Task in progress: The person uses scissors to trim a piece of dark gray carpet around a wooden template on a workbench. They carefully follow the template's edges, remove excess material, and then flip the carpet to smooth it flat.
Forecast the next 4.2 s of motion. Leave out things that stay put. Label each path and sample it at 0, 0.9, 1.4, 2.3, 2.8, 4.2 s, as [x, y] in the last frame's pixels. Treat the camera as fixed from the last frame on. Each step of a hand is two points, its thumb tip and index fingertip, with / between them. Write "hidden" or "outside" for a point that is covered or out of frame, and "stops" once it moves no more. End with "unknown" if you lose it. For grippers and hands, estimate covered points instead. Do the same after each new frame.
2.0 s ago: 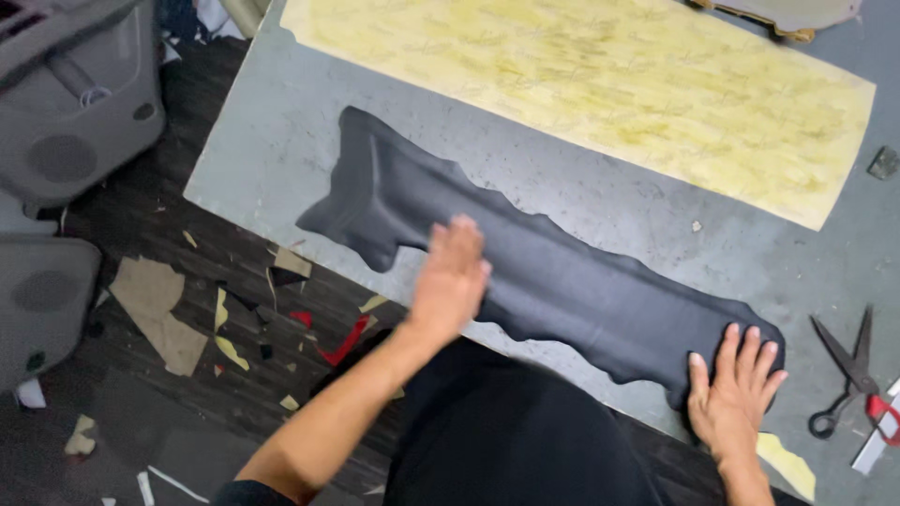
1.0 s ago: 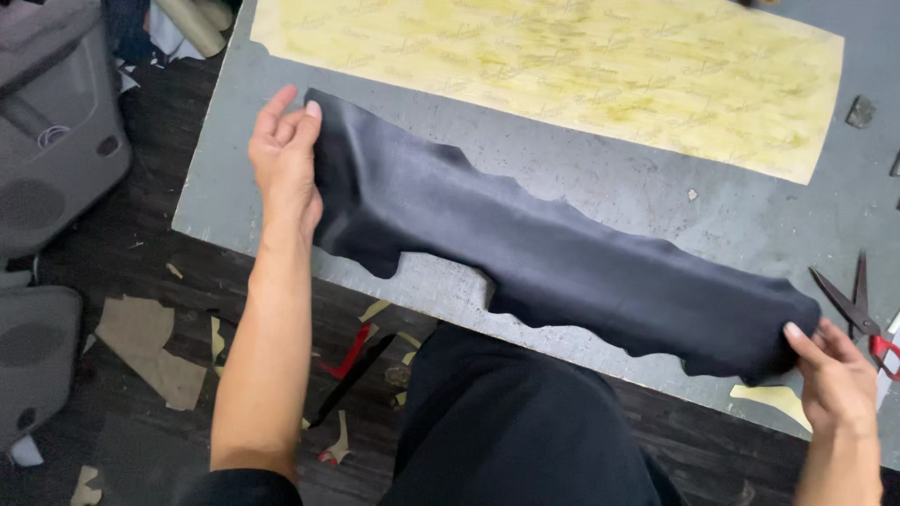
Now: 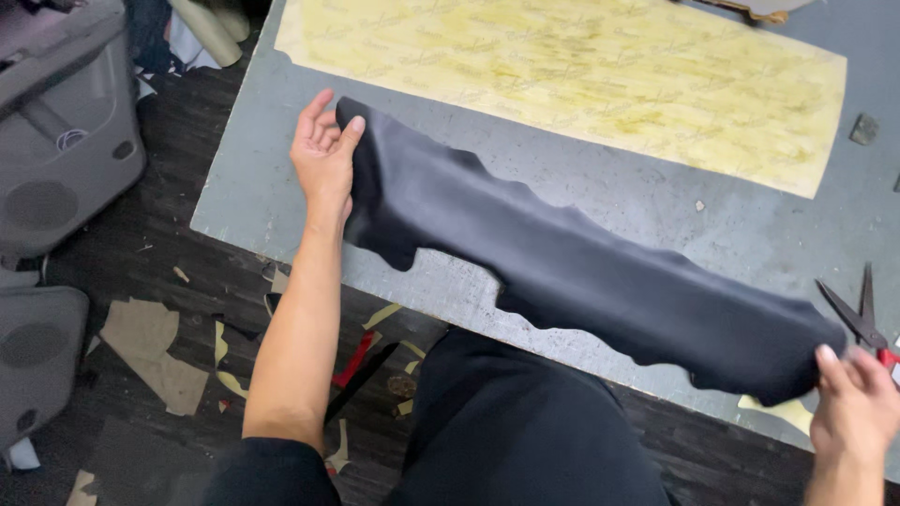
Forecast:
dark gray fabric-covered panel: [570, 267] [547, 275] [546, 280] [539, 284] [627, 278] [692, 294]
left hand: [361, 125]/[329, 91] [437, 233]/[430, 192] [458, 227]/[448, 191] [544, 259]/[517, 218] [710, 300]/[702, 262] [810, 350]/[805, 301]
right hand: [820, 356]/[849, 344] [735, 349]/[776, 326] [732, 353]/[774, 331] [885, 385]/outside outside [897, 363]/outside

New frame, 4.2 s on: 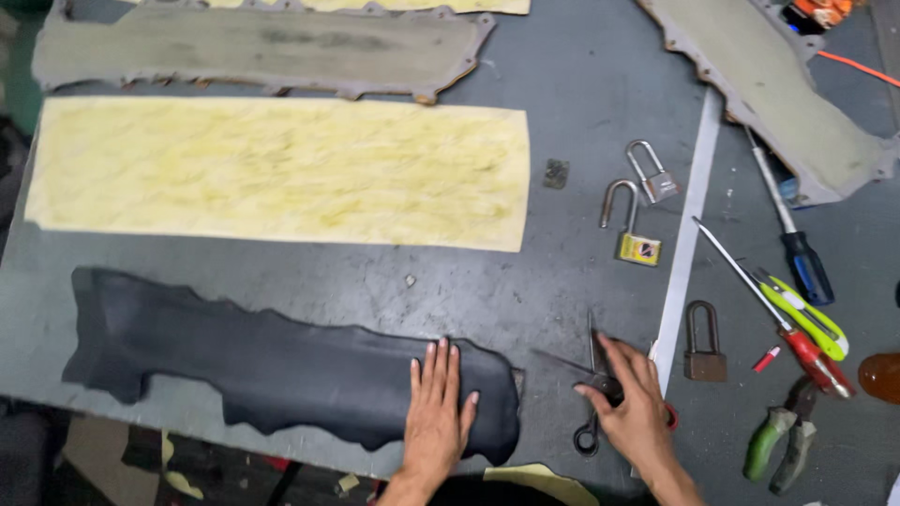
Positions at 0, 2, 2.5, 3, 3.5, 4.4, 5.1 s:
dark gray fabric-covered panel: [288, 368] [253, 347] [292, 330] [293, 333] [287, 328] [269, 334] [234, 337]
left hand: [473, 392]/[449, 347] [220, 355]/[231, 348] [220, 330]/[236, 318] [206, 330]/[211, 317] [130, 279]/[119, 273] [152, 273]/[145, 270] [224, 306]/[224, 293]
right hand: [577, 390]/[603, 334] [485, 367]/[511, 340] [502, 347]/[524, 326] [513, 343]/[529, 323] [513, 346]/[533, 326] [556, 380]/[571, 363] [571, 369]/[583, 352]

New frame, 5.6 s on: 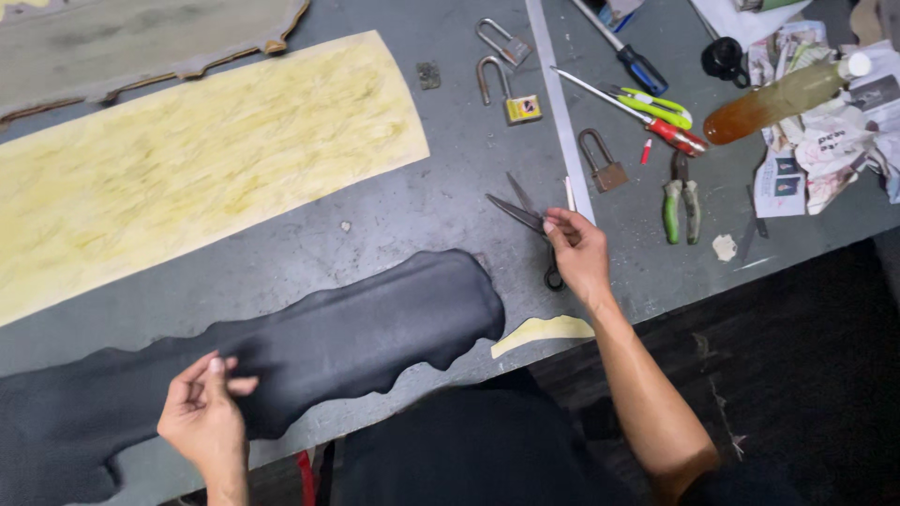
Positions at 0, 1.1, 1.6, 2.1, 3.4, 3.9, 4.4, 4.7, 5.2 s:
dark gray fabric-covered panel: [232, 377] [232, 377] [209, 353] [208, 345] [250, 404] [259, 415] [257, 412] [284, 395] [292, 407]
lime green utility knife: [655, 107] [655, 107] [655, 107] [655, 107] [655, 107] [640, 106] [583, 179] [548, 295] [546, 328]
left hand: [216, 363]/[215, 357] [187, 440]/[207, 428] [216, 420]/[199, 422] [223, 406]/[218, 408] [262, 464]/[283, 459] [278, 475]/[307, 475] [267, 361]/[247, 345] [342, 316]/[334, 302] [344, 350]/[318, 330]
right hand: [547, 227]/[549, 213] [630, 126]/[636, 110] unknown

